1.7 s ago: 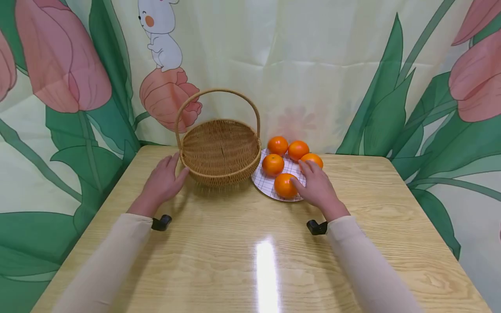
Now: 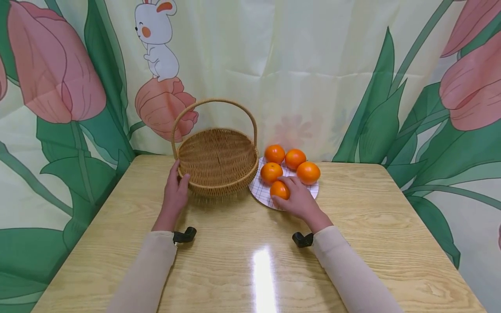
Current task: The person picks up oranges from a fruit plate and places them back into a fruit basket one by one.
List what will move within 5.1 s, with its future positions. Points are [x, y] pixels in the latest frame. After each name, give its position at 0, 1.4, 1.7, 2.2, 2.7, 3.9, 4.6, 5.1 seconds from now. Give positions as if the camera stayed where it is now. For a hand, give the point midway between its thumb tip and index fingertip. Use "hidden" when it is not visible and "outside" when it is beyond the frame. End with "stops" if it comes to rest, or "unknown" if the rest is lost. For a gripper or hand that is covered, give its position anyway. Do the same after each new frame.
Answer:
orange: [280, 191] [262, 162] [255, 159] [243, 156] [234, 158] [226, 170] [227, 175] [226, 175]
right hand: [278, 189] [259, 159] [251, 155] [239, 152] [229, 156] [222, 172] [224, 180] [223, 179]

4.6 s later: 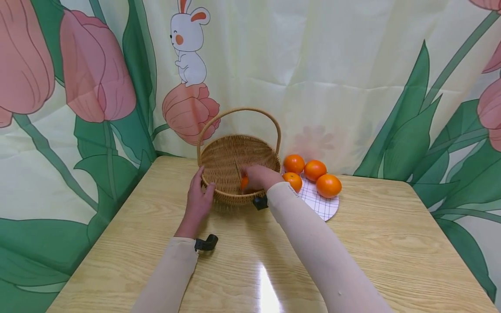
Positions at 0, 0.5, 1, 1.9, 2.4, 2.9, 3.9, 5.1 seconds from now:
right hand: [244, 186] [243, 186] [244, 182] [254, 176] [265, 171] [284, 171] [288, 179] [289, 181]

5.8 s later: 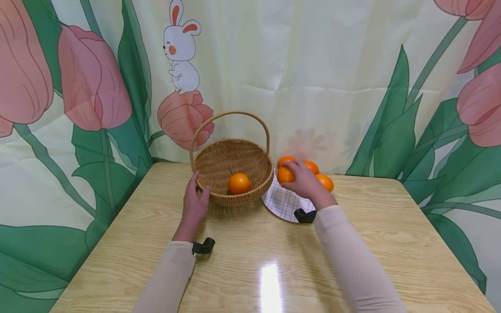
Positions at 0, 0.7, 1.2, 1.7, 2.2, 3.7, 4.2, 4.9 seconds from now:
orange: [287, 175] [286, 169] [281, 165] [269, 165] [258, 168] [242, 178] [239, 182] [230, 184]
right hand: [284, 175] [284, 168] [278, 164] [266, 164] [257, 166] [245, 179] [245, 184] [254, 178]

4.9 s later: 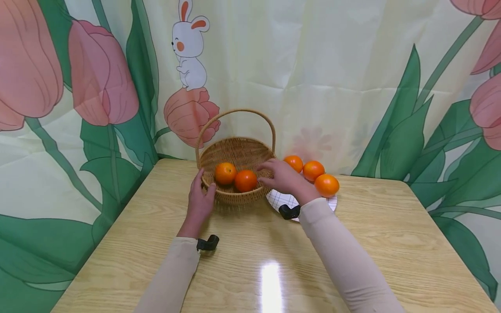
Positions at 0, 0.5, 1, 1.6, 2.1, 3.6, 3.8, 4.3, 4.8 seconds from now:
right hand: [260, 177] [274, 173] [289, 172] [303, 174] [311, 178] [323, 184] [322, 184] [321, 185] [316, 182]

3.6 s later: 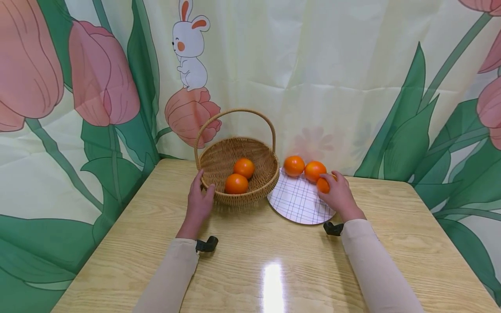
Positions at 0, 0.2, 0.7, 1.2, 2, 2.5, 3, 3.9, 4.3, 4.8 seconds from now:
orange: [325, 184] [324, 184] [324, 185] [318, 184] [306, 179] [300, 178] [295, 175] [281, 165] [271, 162] [262, 164]
right hand: [324, 185] [324, 185] [322, 186] [318, 183] [305, 179] [300, 176] [294, 174] [281, 165] [271, 162] [261, 163]

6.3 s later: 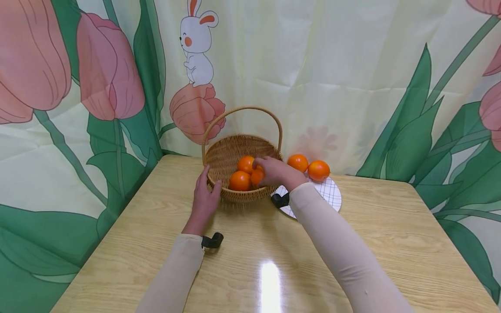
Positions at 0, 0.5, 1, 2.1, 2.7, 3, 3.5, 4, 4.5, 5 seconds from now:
right hand: [258, 177] [258, 178] [261, 176] [285, 159] [299, 157] [306, 158] [312, 160] [315, 164] [315, 167] [317, 169]

